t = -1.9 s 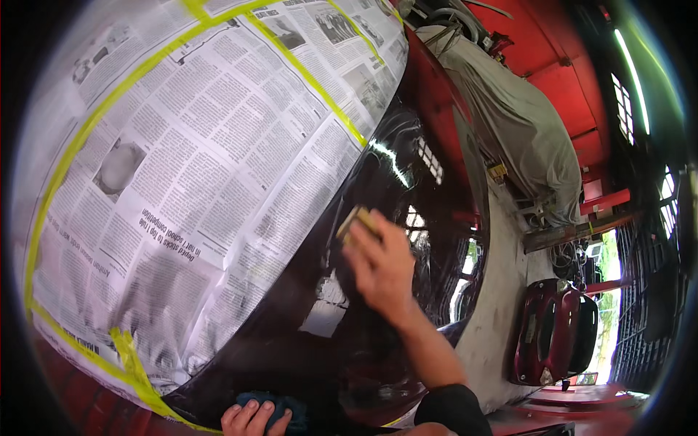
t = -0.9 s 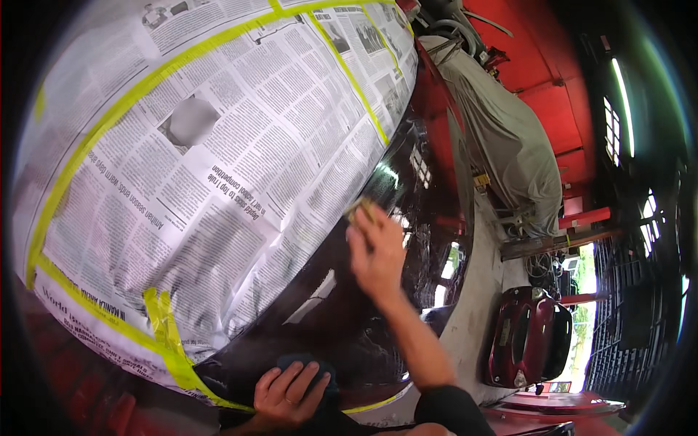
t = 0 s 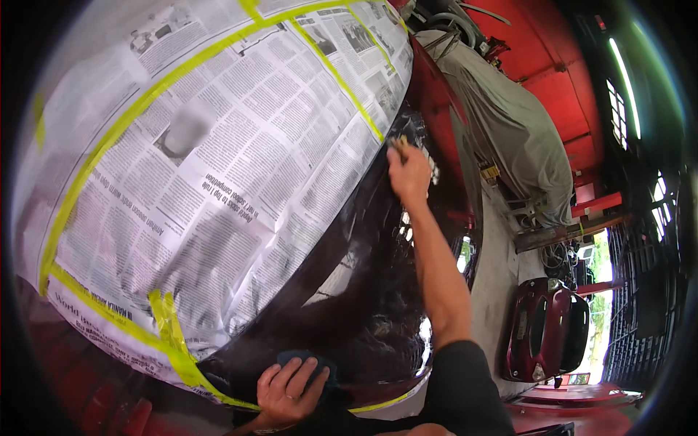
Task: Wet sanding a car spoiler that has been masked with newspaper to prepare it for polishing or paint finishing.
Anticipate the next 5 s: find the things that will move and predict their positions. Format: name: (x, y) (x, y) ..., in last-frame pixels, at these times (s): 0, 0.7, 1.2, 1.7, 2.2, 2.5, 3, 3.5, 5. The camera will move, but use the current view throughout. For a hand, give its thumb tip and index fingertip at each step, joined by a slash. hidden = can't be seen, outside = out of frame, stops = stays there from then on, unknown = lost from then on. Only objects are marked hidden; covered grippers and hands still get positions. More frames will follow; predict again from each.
blue cloth: (306, 368) (304, 367) (305, 368) (302, 371) (304, 369) (302, 372) (303, 370) (302, 369) (407, 114)
yellow-backed sandpaper sheet: (400, 145) (395, 147) (395, 131) (403, 110) (390, 134) (383, 148) (405, 111) (315, 232) (409, 348)
dark rectangular sanding block: (397, 150) (393, 152) (393, 135) (401, 111) (385, 138) (380, 155) (403, 114) (320, 239) (412, 351)
left hand: (315, 376)/(324, 372) (311, 373)/(319, 370) (306, 373)/(315, 369) (305, 377)/(308, 370) (316, 383)/(313, 369) (316, 389)/(313, 369) (310, 386)/(310, 372) (300, 378)/(312, 361) (407, 125)/(400, 111)
right hand: (392, 149)/(395, 144) (387, 153)/(388, 144) (387, 135)/(394, 130) (398, 112)/(402, 112) (377, 145)/(382, 138) (374, 157)/(378, 147) (401, 114)/(405, 108) (307, 246)/(313, 227) (407, 356)/(412, 349)

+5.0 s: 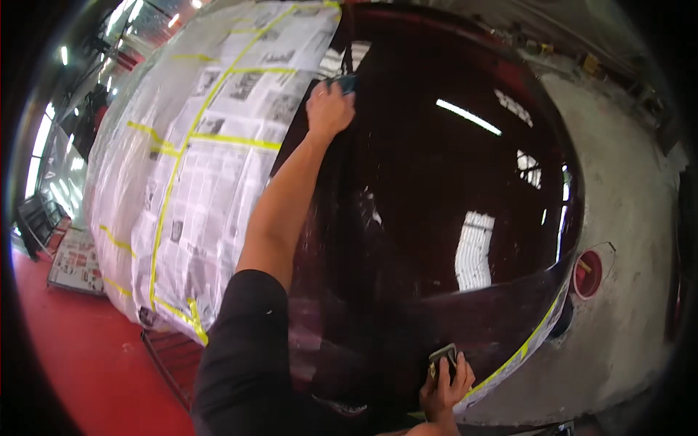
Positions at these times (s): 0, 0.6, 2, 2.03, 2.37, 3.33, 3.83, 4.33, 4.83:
blue cloth: (342, 85) (409, 318) (383, 341) stops
yellow-backed sandpaper sheet: (441, 355) (456, 345) (473, 333) (474, 333) (473, 334) (476, 328) (479, 321) (473, 322) (468, 326)
dark rectangular sanding block: (444, 360) (457, 348) (469, 338) (470, 338) (471, 340) (473, 334) (478, 326) (471, 327) (465, 331)
left hand: (353, 93)/(337, 87) (405, 357)/(409, 322) (250, 331)/(234, 309) (248, 333)/(232, 311) (238, 345)/(220, 326) (244, 341)/(223, 329) (300, 368)/(272, 359) (271, 355)/(249, 340) (340, 382)/(318, 366)
right hand: (435, 366)/(444, 358) (443, 355)/(453, 344) (459, 346)/(473, 331) (460, 345)/(473, 331) (461, 346)/(474, 332) (463, 339)/(476, 325) (467, 330)/(480, 316) (459, 333)/(477, 314) (454, 336)/(468, 319)

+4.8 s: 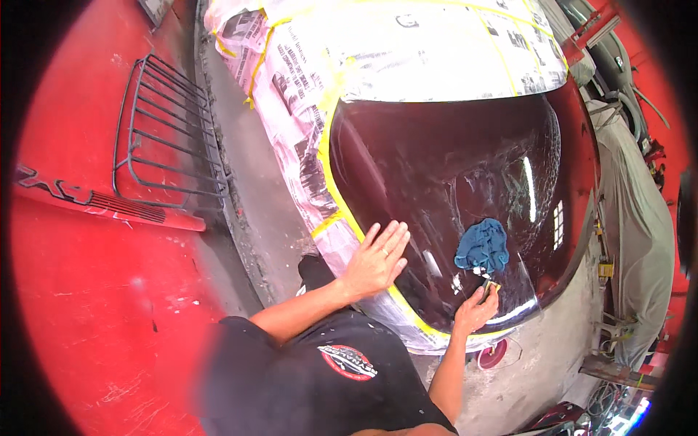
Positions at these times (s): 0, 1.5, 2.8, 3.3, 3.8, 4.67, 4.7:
blue cloth: (483, 246) (362, 119) (468, 336) (369, 326) (271, 302) (334, 350) (337, 350)
yellow-backed sandpaper sheet: (493, 288) (425, 392) (500, 335) (334, 273) (259, 264) (330, 321) (333, 323)
dark rectangular sanding block: (487, 290) (422, 392) (490, 342) (349, 266) (347, 112) (467, 334) (471, 336)
left hand: (398, 253)/(401, 224) (356, 135)/(366, 111) (472, 343)/(475, 330) (332, 266)/(336, 259) (243, 270)/(251, 263) (316, 324)/(320, 313) (318, 325)/(321, 314)
right hand: (482, 286)/(493, 284) (424, 385)/(430, 389) (483, 351)/(492, 338) (339, 276)/(345, 246) (359, 114)/(346, 102) (469, 340)/(460, 331) (471, 342)/(463, 332)

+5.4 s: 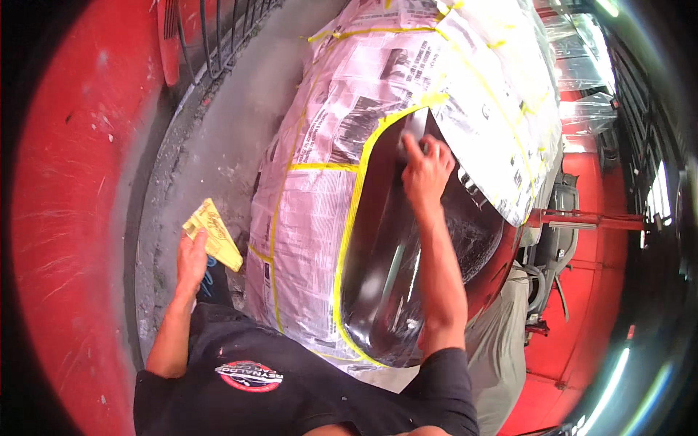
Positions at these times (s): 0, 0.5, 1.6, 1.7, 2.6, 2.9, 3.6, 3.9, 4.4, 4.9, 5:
blue cloth: (208, 277) (214, 255) (233, 281) (226, 279) (240, 291) (225, 271) (232, 271) (227, 277) (229, 281) (209, 274) (209, 276)
yellow-backed sandpaper sheet: (215, 233) (223, 214) (239, 245) (229, 244) (247, 257) (232, 237) (244, 237) (238, 243) (241, 243) (215, 239) (215, 239)
dark rectangular sanding block: (414, 145) (378, 156) (435, 162) (429, 122) (365, 341) (436, 258) (423, 122) (393, 268) (395, 323) (431, 135) (432, 150)
left hand: (203, 227)/(206, 221) (212, 207)/(214, 204) (229, 238)/(229, 233) (217, 238)/(216, 233) (237, 248)/(235, 246) (223, 228)/(224, 227) (235, 226)/(236, 223) (231, 234)/(232, 228) (238, 235)/(235, 230) (206, 231)/(206, 226) (206, 230)/(207, 225)
right hand: (418, 160)/(409, 134) (373, 167)/(370, 153) (435, 183)/(433, 159) (438, 138)/(430, 117) (359, 351)/(353, 336) (431, 264)/(437, 248) (424, 135)/(423, 116) (389, 282)/(391, 264) (390, 332)/(395, 318) (436, 147)/(435, 130) (436, 165)/(434, 148)

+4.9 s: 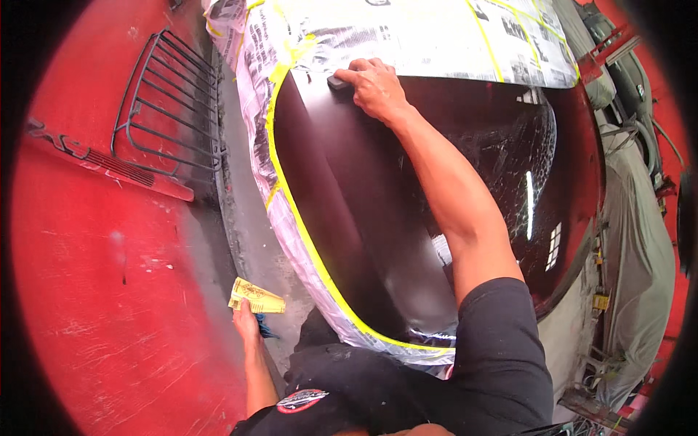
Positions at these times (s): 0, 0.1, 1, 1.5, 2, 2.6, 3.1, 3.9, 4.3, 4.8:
blue cloth: (264, 325) (264, 327) (258, 304) (263, 318) (264, 327) (272, 317) (278, 323) (268, 309) (329, 358) (403, 398)
yellow-backed sandpaper sheet: (256, 296) (256, 297) (262, 281) (251, 292) (250, 297) (265, 293) (259, 303) (256, 285) (353, 367) (440, 423)
dark rectangular sanding block: (342, 83) (356, 95) (476, 333) (432, 148) (324, 84) (466, 336) (410, 214) (404, 257) (454, 342) (456, 386)
left hand: (243, 295)/(246, 291) (242, 295)/(245, 290) (236, 269)/(240, 259) (239, 287)/(242, 279) (239, 299)/(243, 292) (251, 285)/(256, 275) (255, 292)/(260, 283) (250, 275)/(255, 267) (321, 325)/(328, 314) (426, 375)/(427, 364)
right hand: (360, 88)/(341, 75) (376, 104)/(355, 91) (475, 346)/(472, 334) (444, 163)/(426, 140) (343, 81)/(321, 75) (461, 348)/(456, 334) (424, 223)/(411, 206) (408, 275)/(389, 260) (449, 355)/(446, 344) (464, 386)/(470, 373)

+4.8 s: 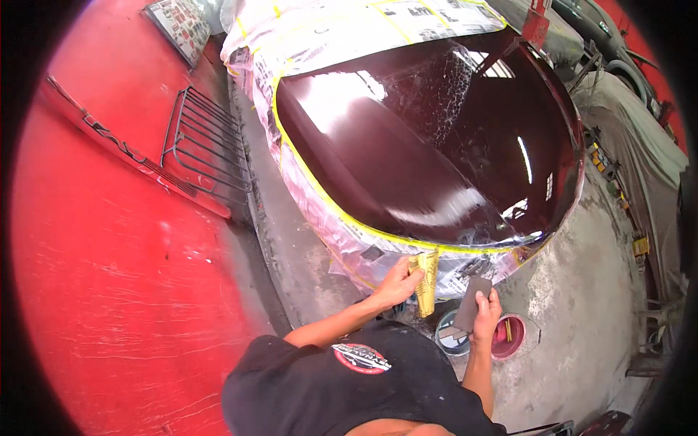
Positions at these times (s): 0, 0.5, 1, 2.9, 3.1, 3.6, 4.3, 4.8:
blue cloth: (408, 308) (393, 302) hidden hidden (432, 326) hidden hidden hidden
yellow-backed sandpaper sheet: (425, 279) (388, 296) (393, 283) (445, 326) (455, 336) stops
dark rectangular sanding block: (472, 303) (425, 274) (400, 286) (445, 331) (458, 338) stops
gray sandpaper sheet with yellow back: hidden hidden hidden hidden hidden hidden (455, 313) (476, 323)
left hand: (422, 270)/(423, 264) (403, 262)/(421, 262) (393, 280)/(403, 274) (443, 308)/(439, 312) (453, 319)/(447, 314) (440, 325)/(440, 315) (459, 315)/(456, 308) (471, 320)/(471, 309)
right hand: (476, 292)/(480, 278) (424, 280)/(437, 259) (378, 299)/(403, 279) (450, 325)/(457, 321) (461, 330)/(466, 319) (493, 326)/(500, 316) (480, 324)/(478, 323) (482, 325)/(484, 327)

